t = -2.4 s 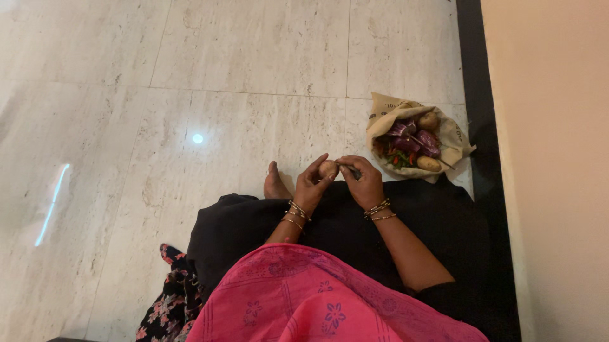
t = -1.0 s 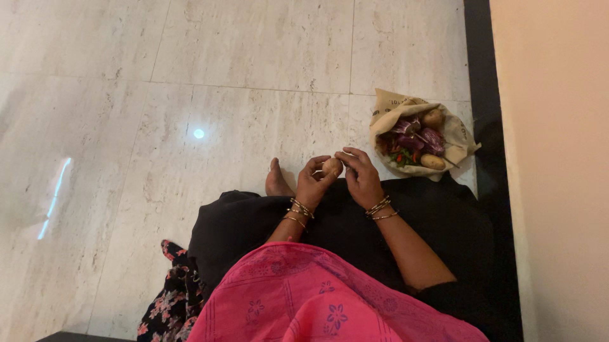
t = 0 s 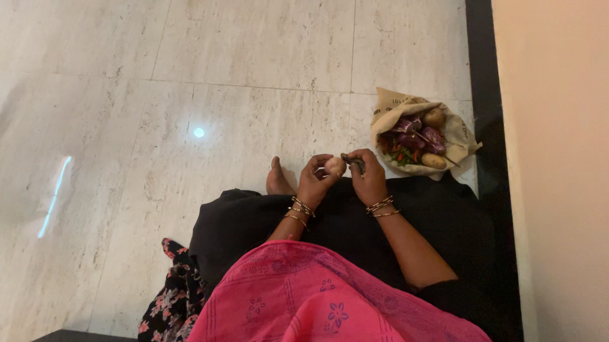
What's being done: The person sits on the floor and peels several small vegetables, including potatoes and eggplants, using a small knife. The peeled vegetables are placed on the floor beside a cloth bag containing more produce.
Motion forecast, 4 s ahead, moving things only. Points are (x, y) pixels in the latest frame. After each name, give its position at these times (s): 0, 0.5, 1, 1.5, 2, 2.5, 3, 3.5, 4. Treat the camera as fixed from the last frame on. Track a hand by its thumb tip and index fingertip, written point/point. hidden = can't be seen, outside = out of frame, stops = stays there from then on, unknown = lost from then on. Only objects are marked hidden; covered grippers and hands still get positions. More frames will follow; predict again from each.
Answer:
left hand: (339, 173)/(331, 158) (337, 171)/(328, 156) (336, 169)/(327, 157) (332, 168)/(326, 155) (335, 167)/(326, 155) (334, 168)/(326, 154) (333, 168)/(323, 154) (331, 167)/(319, 151) (335, 169)/(331, 154)
right hand: (352, 162)/(352, 155) (350, 166)/(345, 160) (349, 167)/(341, 160) (348, 168)/(340, 159) (348, 168)/(340, 160) (348, 170)/(339, 161) (350, 170)/(340, 159) (351, 171)/(340, 159) (353, 169)/(343, 155)

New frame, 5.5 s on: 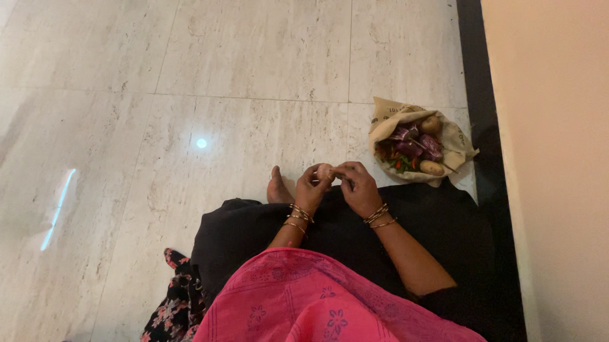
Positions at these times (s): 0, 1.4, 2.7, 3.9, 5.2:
small pale round onion: (324, 173) (328, 181) (331, 185) (330, 181) (332, 198)
small dark knife: (346, 181) (342, 180) (346, 184) (345, 182) (354, 200)
left hand: (331, 175)/(325, 167) (335, 181)/(333, 174) (339, 187)/(332, 177) (336, 183)/(331, 172) (340, 200)/(337, 191)
right hand: (345, 180)/(335, 169) (344, 179)/(334, 171) (345, 183)/(335, 174) (346, 182)/(336, 173) (351, 200)/(345, 192)

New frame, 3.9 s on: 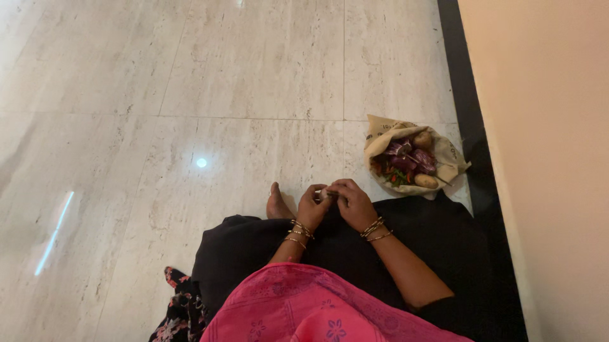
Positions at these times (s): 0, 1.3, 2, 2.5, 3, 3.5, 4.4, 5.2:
small pale round onion: (325, 196) (328, 213) (330, 196) (330, 198) (335, 198) (331, 196) (329, 201) (333, 204)
small dark knife: (340, 197) (348, 215) (352, 202) (352, 200) (354, 198) (351, 198) (347, 208) (350, 207)
left hand: (331, 198)/(326, 187) (336, 214)/(333, 206) (336, 201)/(331, 185) (335, 203)/(325, 185) (338, 206)/(336, 182) (337, 204)/(334, 186) (335, 211)/(330, 190) (339, 215)/(336, 195)
right hand: (341, 197)/(331, 188) (345, 214)/(340, 207) (353, 205)/(341, 190) (350, 202)/(350, 193) (351, 198)/(347, 189) (349, 199)/(343, 190) (343, 206)/(335, 200) (345, 205)/(337, 199)

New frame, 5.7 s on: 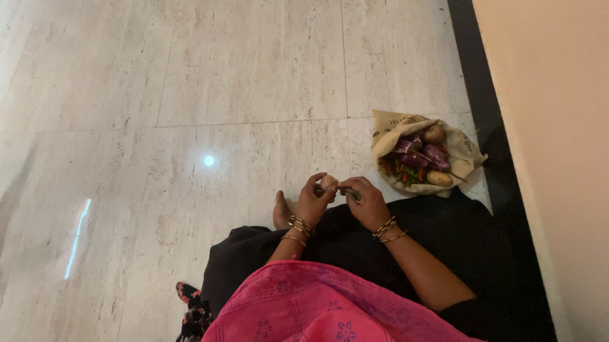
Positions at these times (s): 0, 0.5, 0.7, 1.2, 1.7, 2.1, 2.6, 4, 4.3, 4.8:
left hand: (335, 187)/(326, 175) (340, 199)/(337, 180) (334, 187)/(326, 173) (338, 201)/(339, 183) (334, 187)/(327, 172) (342, 195)/(337, 180) (337, 191)/(330, 174) (331, 179)/(336, 178) (328, 177)/(342, 184) (331, 182)/(336, 189)

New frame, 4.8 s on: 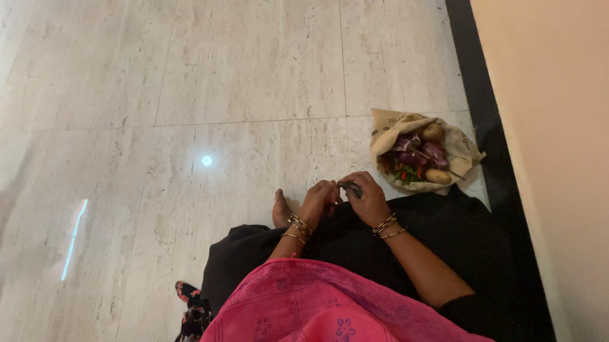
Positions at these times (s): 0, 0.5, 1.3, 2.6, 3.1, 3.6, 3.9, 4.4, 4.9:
small pale round onion: (331, 187) (317, 185) (320, 185) (326, 190) (336, 188) (330, 187) (338, 192) (332, 190) (329, 186)
left hand: (330, 182)/(336, 189) (327, 177)/(321, 178) (326, 181)/(325, 176) (339, 197)/(322, 183) (341, 190)/(337, 173) (338, 192)/(328, 179) (342, 202)/(337, 179) (338, 197)/(334, 179) (336, 189)/(323, 174)

